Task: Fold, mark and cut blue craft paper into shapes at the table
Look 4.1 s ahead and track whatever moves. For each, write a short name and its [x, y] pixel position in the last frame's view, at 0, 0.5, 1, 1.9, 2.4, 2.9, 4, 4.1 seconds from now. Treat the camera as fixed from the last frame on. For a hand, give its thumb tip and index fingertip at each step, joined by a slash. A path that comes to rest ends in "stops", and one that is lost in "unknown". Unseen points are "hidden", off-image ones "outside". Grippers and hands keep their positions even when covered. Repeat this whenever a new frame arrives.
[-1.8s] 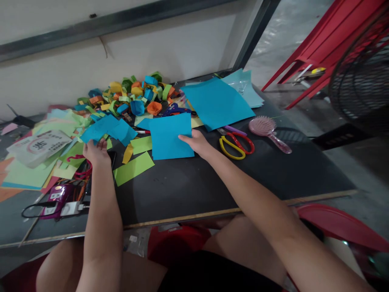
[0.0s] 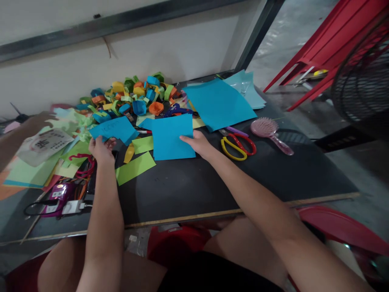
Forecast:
stack of blue paper squares: [173, 137] [173, 137] [173, 137] [174, 138] [173, 138] [184, 129] [183, 133] [180, 140]
bunch of blue paper strips: [114, 130] [115, 131] [116, 131] [117, 131] [117, 131] [119, 130] [124, 129] [124, 129]
left hand: [101, 135]/[98, 139] [104, 134]/[101, 137] [105, 136]/[102, 137] [105, 135]/[103, 136] [101, 131]/[101, 133] [100, 130]/[104, 132] [108, 129]/[109, 130] [108, 128]/[109, 130]
right hand: [178, 135]/[178, 132] [178, 135]/[177, 132] [178, 135]/[178, 132] [179, 135]/[178, 133] [178, 135]/[177, 132] [190, 126]/[189, 123] [191, 129]/[190, 130] [189, 130]/[189, 131]

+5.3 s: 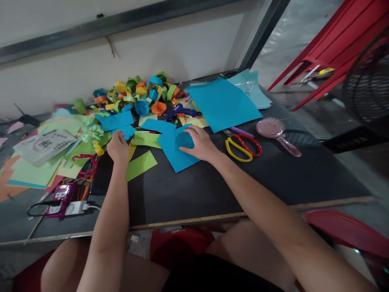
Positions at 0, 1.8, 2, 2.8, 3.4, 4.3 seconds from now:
stack of blue paper squares: [181, 148] [183, 154] [182, 163] stops
large blue paper sheet: [223, 104] [223, 104] [223, 104] [232, 83] [227, 91] [223, 104]
narrow yellow paper strip: [132, 151] [131, 152] [136, 160] [109, 129] stops
left hand: [120, 135]/[121, 132] [134, 175]/[133, 144] [136, 170]/[141, 152] [154, 140]/[156, 139] [158, 143]/[155, 132] [141, 139]/[140, 134]
right hand: [181, 147]/[182, 132] [188, 144]/[186, 135] [183, 144]/[185, 128] [217, 116]/[227, 99] [222, 122]/[215, 115] [205, 126]/[210, 115]

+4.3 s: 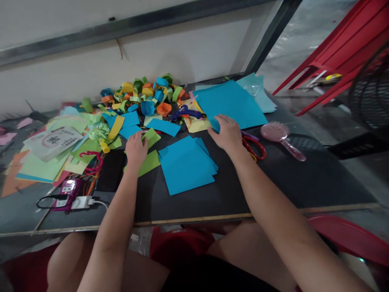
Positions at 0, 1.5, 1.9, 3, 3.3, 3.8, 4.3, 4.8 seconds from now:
bunch of blue paper strips: [126, 124] [126, 124] [134, 117] [141, 134] stops
green paper strip: [151, 138] [134, 127] [136, 127] hidden hidden hidden hidden hidden
wide green paper strip: [148, 163] [133, 148] [134, 154] stops
left hand: [148, 138]/[146, 133] [126, 125]/[122, 121] [132, 124]/[126, 117] [110, 136]/[102, 133] [93, 133]/[87, 129] unknown
right hand: [211, 127]/[217, 116] [215, 127]/[225, 118] [215, 127]/[224, 118] unknown

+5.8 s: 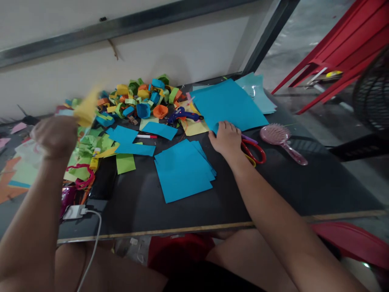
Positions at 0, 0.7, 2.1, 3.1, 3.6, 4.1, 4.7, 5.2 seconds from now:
stack of blue paper squares: [183, 170] [183, 170] [183, 170] [180, 176] [183, 175] [174, 153] [128, 121] [120, 123]
large blue paper sheet: [227, 106] [227, 106] [225, 107] [181, 130] [220, 100] [224, 121] stops
bunch of blue paper strips: [128, 142] [128, 142] [128, 142] [128, 142] [128, 142] [128, 142] [169, 159] [191, 150]
wide yellow paper piece: [87, 109] [151, 136] [129, 133] stops
left hand: [80, 127]/[82, 128] [122, 140]/[122, 145] [199, 178]/[196, 153] [178, 179]/[163, 152] [181, 177]/[175, 148] [161, 154]/[156, 141] [122, 133]/[117, 122] [126, 135]/[133, 131]
right hand: [212, 131]/[219, 123] [211, 130]/[219, 122] [223, 118]/[216, 111] [205, 128]/[200, 122] [258, 116]/[258, 109] [221, 121]/[213, 109] [181, 155]/[179, 149] [207, 120]/[203, 131]

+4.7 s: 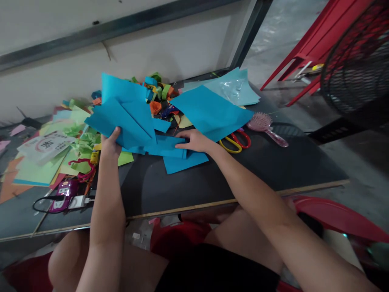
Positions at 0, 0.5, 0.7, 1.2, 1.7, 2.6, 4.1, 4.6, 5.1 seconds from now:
stack of blue paper squares: [125, 116] [118, 118] [173, 154] [172, 158] stops
large blue paper sheet: [211, 112] [211, 112] [211, 112] [211, 112] [211, 112] [211, 112] [216, 94] [218, 99] [218, 99]
bunch of blue paper strips: [163, 146] [181, 135] [204, 95] [149, 109] [154, 132] [151, 129] [120, 135] stops
left hand: [120, 126]/[115, 118] [124, 128]/[130, 126] [170, 151]/[161, 139] [181, 154]/[166, 130] [157, 140]/[158, 129] [157, 146]/[156, 128] [105, 128]/[117, 125] [107, 127]/[121, 124] [110, 128]/[121, 126]
right hand: [175, 145]/[173, 140] [196, 112]/[194, 123] [204, 108]/[199, 116] [163, 110]/[158, 105] [161, 129]/[167, 126] [162, 133]/[164, 133] [200, 108]/[199, 97] [178, 115]/[180, 112] unknown

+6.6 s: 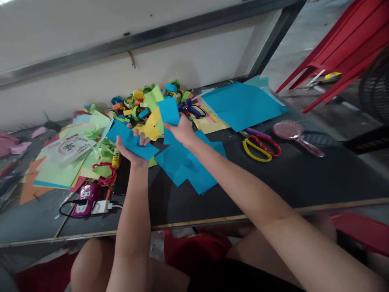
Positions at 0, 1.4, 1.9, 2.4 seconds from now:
bunch of blue paper strips: [131, 140] [146, 129] [172, 150] [179, 137]
bunch of blue and green paper strips: hidden [182, 128] [166, 136] [183, 134]
left hand: [114, 133]/[131, 128] [151, 129]/[153, 127] [163, 134]/[176, 130] [185, 145]/[186, 130]

